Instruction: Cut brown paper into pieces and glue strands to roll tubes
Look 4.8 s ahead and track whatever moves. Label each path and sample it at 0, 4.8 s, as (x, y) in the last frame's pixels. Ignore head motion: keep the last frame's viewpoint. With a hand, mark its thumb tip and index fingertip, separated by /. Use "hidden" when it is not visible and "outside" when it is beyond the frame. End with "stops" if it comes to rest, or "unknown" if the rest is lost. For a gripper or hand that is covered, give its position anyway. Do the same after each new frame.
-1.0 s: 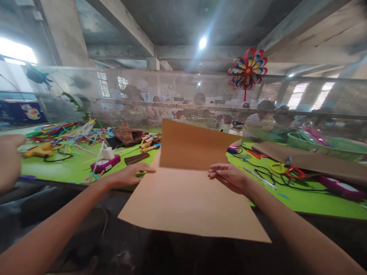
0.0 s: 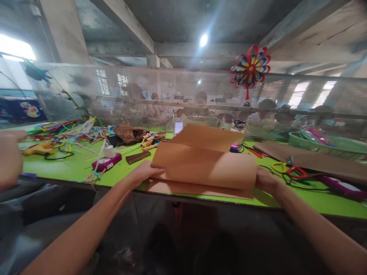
large brown paper sheet: (202, 162) (193, 164)
left hand: (166, 171)/(164, 172) (157, 164)/(155, 163)

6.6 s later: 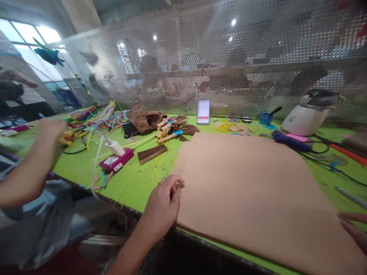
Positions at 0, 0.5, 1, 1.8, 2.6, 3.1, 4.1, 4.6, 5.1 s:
large brown paper sheet: (252, 191) (250, 190) (248, 191) (242, 188) (242, 191) (247, 192) (261, 206) (253, 200) (246, 204)
left hand: (179, 191)/(184, 185) (177, 193)/(182, 193) (178, 193)/(184, 197) (180, 193)/(183, 195) (198, 212)/(210, 206) (242, 238)/(222, 217) (240, 229)/(225, 209) (240, 228)/(224, 208) (252, 249)/(248, 237)

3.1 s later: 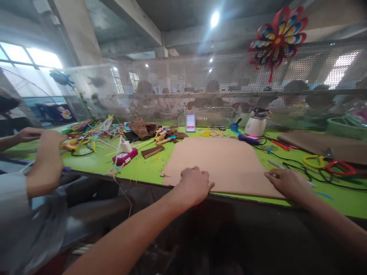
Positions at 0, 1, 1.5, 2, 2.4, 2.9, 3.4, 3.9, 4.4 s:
left hand: (213, 183)/(203, 179) (212, 180)/(205, 176) (212, 180)/(204, 176) (217, 185)/(217, 183) (233, 217)/(227, 194) (201, 211)/(197, 188) (203, 207)/(197, 186) (172, 191)/(170, 186) (187, 168)/(180, 170)
right hand: (266, 173)/(267, 176) (229, 213)/(228, 190) (291, 218)/(286, 196) (260, 209)/(258, 192) (238, 216)/(234, 195) (233, 212)/(231, 194) (230, 204)/(228, 188) (261, 207)/(261, 189) (269, 205)/(268, 187)

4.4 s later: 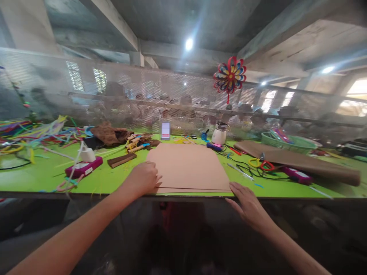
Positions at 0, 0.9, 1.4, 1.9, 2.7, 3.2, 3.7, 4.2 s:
black and red utility knife: (234, 150) (234, 150) (230, 147) (227, 156) (233, 160) (237, 163) (234, 163) (238, 167)
left hand: (162, 176)/(155, 178) (191, 174)/(192, 167) (191, 176)/(192, 167) (192, 174)/(192, 167) (190, 171)/(188, 164) (191, 173)/(188, 166) (196, 164)/(186, 161) (192, 162)/(185, 162)
right hand: (229, 201)/(228, 187) (240, 150)/(242, 149) (229, 148)/(230, 147) (231, 159)/(232, 159) unknown

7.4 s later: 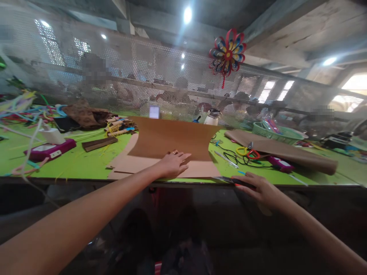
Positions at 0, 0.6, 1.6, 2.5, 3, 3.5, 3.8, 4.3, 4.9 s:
large brown paper sheet: (172, 150) (172, 153) (171, 153) (172, 154) (172, 154) (171, 156) (171, 151) (172, 155) (172, 159)
black and red utility knife: (235, 182) (232, 187) (228, 189) (221, 186) (211, 185) (202, 186) (195, 187) (188, 186) (198, 190)
right hand: (239, 186)/(231, 179) (236, 192)/(231, 183) (234, 196)/(229, 186) (223, 190)/(218, 183) (215, 189)/(209, 183) (204, 190)/(199, 184) (197, 191)/(194, 185) (190, 190)/(187, 184) (198, 194)/(194, 187)

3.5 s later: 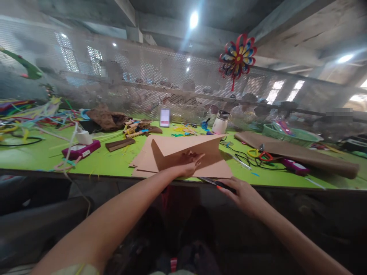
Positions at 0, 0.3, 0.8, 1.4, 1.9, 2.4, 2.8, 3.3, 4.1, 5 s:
black and red utility knife: (218, 184) (211, 184) (205, 183) (215, 187) (207, 187) (197, 189) (188, 192) (169, 193) (163, 193) (144, 200)
right hand: (221, 188)/(215, 182) (214, 188)/(209, 183) (208, 187)/(203, 182) (216, 191)/(210, 185) (206, 191)/(202, 184) (199, 194)/(195, 186) (191, 197)/(188, 190) (171, 198)/(169, 190) (164, 198)/(163, 192) (146, 206)/(148, 198)

